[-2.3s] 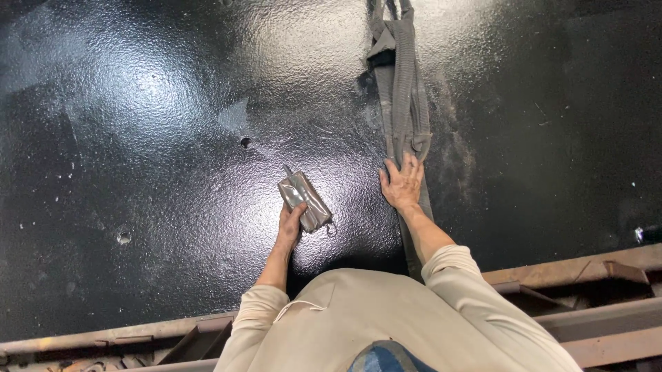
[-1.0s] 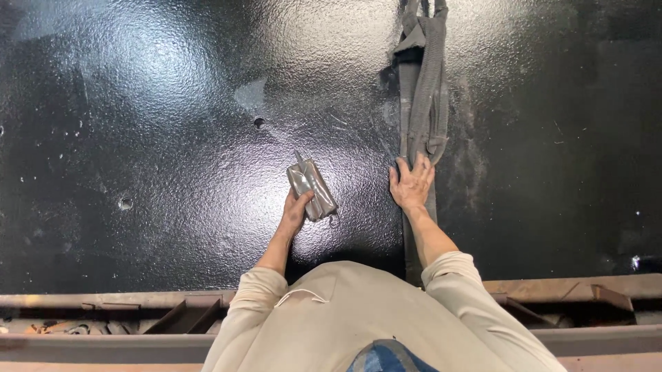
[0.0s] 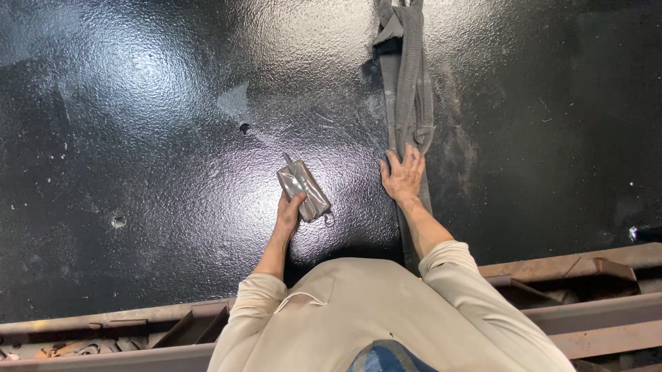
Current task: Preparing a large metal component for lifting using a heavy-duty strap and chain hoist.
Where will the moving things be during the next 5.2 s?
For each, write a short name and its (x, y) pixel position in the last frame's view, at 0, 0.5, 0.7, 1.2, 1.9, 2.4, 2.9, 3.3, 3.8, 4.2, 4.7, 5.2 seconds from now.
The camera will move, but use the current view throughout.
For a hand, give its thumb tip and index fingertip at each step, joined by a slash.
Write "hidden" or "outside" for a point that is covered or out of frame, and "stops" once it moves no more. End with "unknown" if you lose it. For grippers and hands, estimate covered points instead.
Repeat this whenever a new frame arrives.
plastic-wrapped hoist remote control: (303, 190) (303, 190) (304, 191) (302, 191) (301, 191) (312, 192) (332, 188) (334, 168) (337, 165) (343, 182) (337, 187) (328, 196)
grey heavy-duty lifting strap: (409, 102) (409, 102) (409, 102) (409, 102) (409, 102) (413, 129) (416, 162) (444, 174) (423, 164) (393, 121) (398, 105) (390, 103)
left hand: (303, 194)/(295, 180) (304, 194)/(296, 181) (304, 196)/(295, 182) (302, 195)/(293, 181) (301, 196)/(293, 182) (312, 196)/(308, 184) (331, 196)/(328, 182) (328, 181)/(327, 169) (336, 174)/(332, 160) (343, 190)/(337, 173) (337, 192)/(333, 175) (326, 199)/(323, 185)
right hand: (382, 163)/(388, 153) (381, 164)/(389, 154) (382, 164)/(389, 153) (380, 164)/(388, 152) (380, 163)/(387, 152) (376, 169)/(390, 158) (370, 152)/(379, 143) (379, 158)/(393, 146) (383, 137)/(388, 142) (374, 145)/(399, 119) (376, 149)/(398, 118) (377, 141)/(397, 107)

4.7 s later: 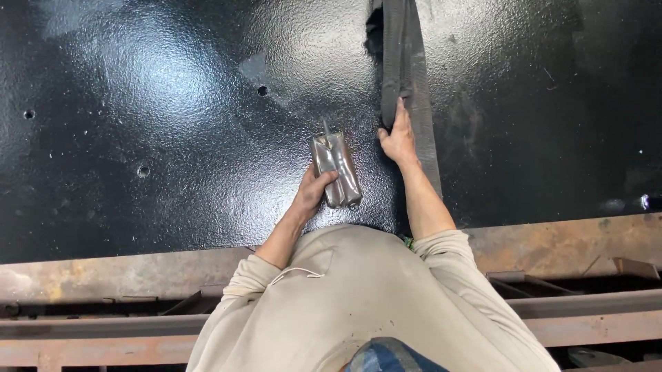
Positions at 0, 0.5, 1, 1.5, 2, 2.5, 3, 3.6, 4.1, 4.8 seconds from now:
plastic-wrapped hoist remote control: (335, 169) (326, 179) (346, 189) (348, 195) (334, 193) (325, 180) stops
grey heavy-duty lifting strap: (405, 83) (399, 79) (397, 65) stops
left hand: (335, 175)/(332, 157) (323, 182)/(322, 168) (345, 194)/(341, 180) (347, 198)/(341, 183) (332, 196)/(327, 182) (326, 183)/(318, 171) stops
right hand: (379, 130)/(404, 97) (382, 122)/(404, 84) (378, 124)/(403, 80) (377, 126)/(389, 110) (391, 145)/(389, 112) (395, 148)/(393, 106) (396, 149)/(394, 106) (394, 149)/(392, 106) (394, 149)/(391, 105) (400, 149)/(400, 108)

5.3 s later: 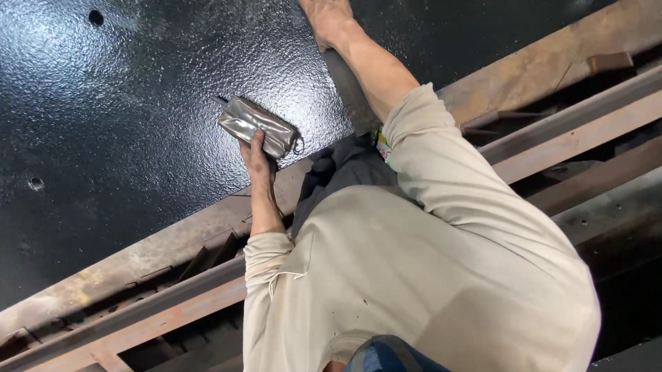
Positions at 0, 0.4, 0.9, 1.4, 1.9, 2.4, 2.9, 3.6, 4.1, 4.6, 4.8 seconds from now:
plastic-wrapped hoist remote control: (258, 127) (255, 130) (246, 133) (239, 126) (230, 135) (231, 131) (236, 130) (244, 128) (251, 123) (244, 123) (241, 125)
left hand: (259, 134)/(248, 120) (257, 134)/(246, 121) (251, 137)/(243, 128) (244, 131)/(239, 121) (231, 135)/(233, 125) (234, 134)/(233, 126) (237, 132)/(236, 124) (245, 133)/(238, 125) (251, 130)/(242, 117) (245, 131)/(238, 117) (240, 131)/(235, 117)

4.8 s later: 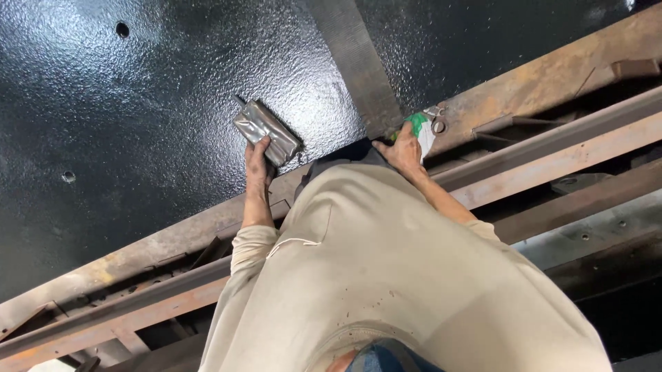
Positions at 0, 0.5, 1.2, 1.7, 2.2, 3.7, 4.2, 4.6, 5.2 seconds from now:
plastic-wrapped hoist remote control: (267, 132) (259, 129) (275, 105) (278, 111) (285, 122) (273, 102) (293, 111) (289, 121) (283, 112)
left hand: (266, 137)/(261, 125) (259, 134)/(253, 123) (274, 109)/(271, 98) (276, 118)/(272, 98) (284, 128)/(279, 108) (284, 114)/(268, 88) (296, 119)/(284, 96) (287, 124)/(276, 101) (291, 126)/(275, 97)
right hand: (375, 144)/(404, 127) (384, 142)/(397, 123) (316, 107)/(307, 82) (300, 95)/(318, 47) (301, 122)/(298, 103) (268, 106)/(266, 90) (295, 101)/(294, 81) (293, 115)/(288, 88) (296, 120)/(289, 86)

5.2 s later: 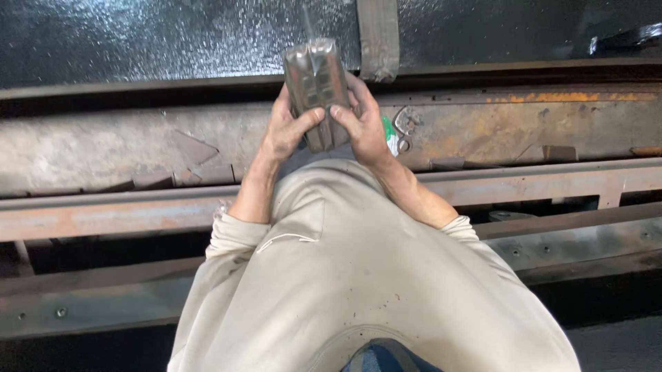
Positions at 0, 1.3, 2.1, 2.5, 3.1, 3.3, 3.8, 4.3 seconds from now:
plastic-wrapped hoist remote control: (319, 95) (328, 117) stops
left hand: (322, 113)/(312, 74) (329, 131)/(326, 99) stops
right hand: (334, 110)/(337, 73) (339, 116)/(338, 99) stops

